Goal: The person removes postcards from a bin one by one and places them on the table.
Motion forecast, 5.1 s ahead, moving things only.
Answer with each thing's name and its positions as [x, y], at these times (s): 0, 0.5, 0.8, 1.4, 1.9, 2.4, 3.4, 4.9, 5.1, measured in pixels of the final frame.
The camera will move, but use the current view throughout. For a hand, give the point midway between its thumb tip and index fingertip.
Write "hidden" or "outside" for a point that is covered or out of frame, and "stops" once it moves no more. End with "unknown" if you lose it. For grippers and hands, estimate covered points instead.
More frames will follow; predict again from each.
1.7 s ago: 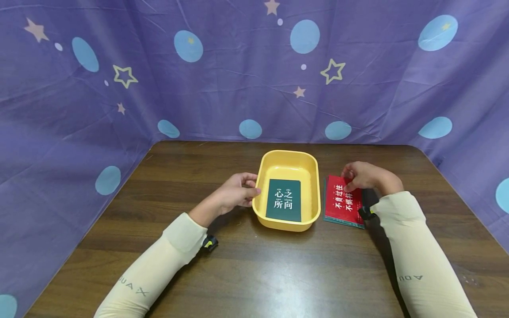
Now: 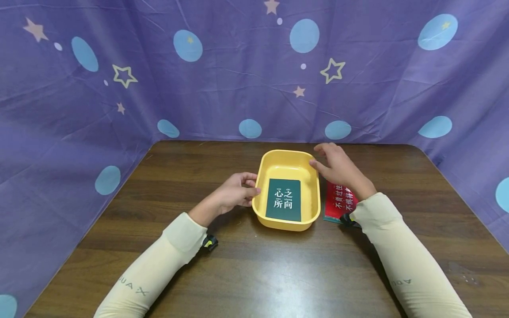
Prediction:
green postcard with four large characters: [284, 200] [284, 200] [284, 200] [284, 200] [284, 199] [284, 197] [287, 189] [304, 163] [313, 155]
right hand: [307, 157] [288, 164] [282, 170] [278, 185] [280, 190] [280, 190] [285, 172] [312, 140] [325, 133]

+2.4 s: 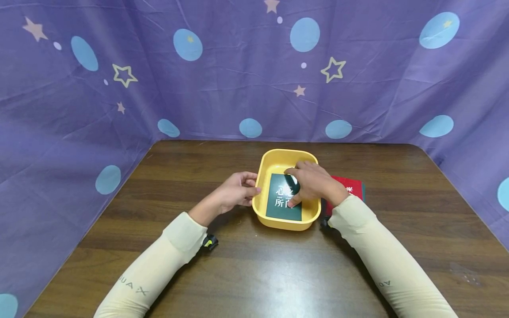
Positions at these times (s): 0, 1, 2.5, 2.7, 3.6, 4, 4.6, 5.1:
green postcard with four large characters: [284, 196] [287, 189] [304, 162] [314, 155] [354, 156] [356, 169] [348, 186] [346, 190]
right hand: [280, 189] [285, 172] [312, 139] [325, 132] [367, 135] [364, 148] [350, 166] [342, 173]

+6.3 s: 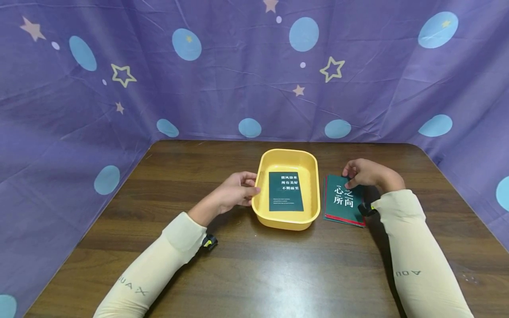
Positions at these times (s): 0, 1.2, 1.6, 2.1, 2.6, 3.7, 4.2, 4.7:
green postcard with three lines of small characters: [285, 192] [285, 192] [285, 192] [285, 192] [286, 191] [285, 188] [290, 184] [293, 171]
right hand: [340, 183] [311, 159] [291, 161] [281, 172] [281, 181] [281, 176] [284, 163] [291, 151]

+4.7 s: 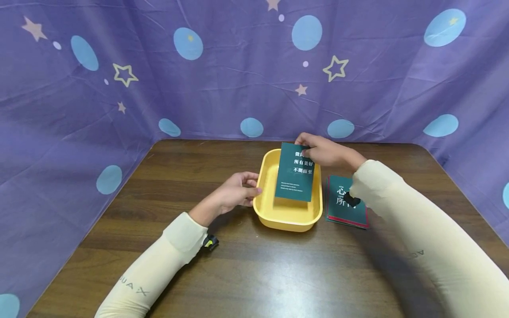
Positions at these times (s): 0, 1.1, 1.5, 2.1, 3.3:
green postcard with three lines of small characters: [295, 172] [337, 168] [347, 180] [349, 193] [348, 200]
right hand: [294, 151] [338, 147] [346, 159] [344, 172] [338, 187]

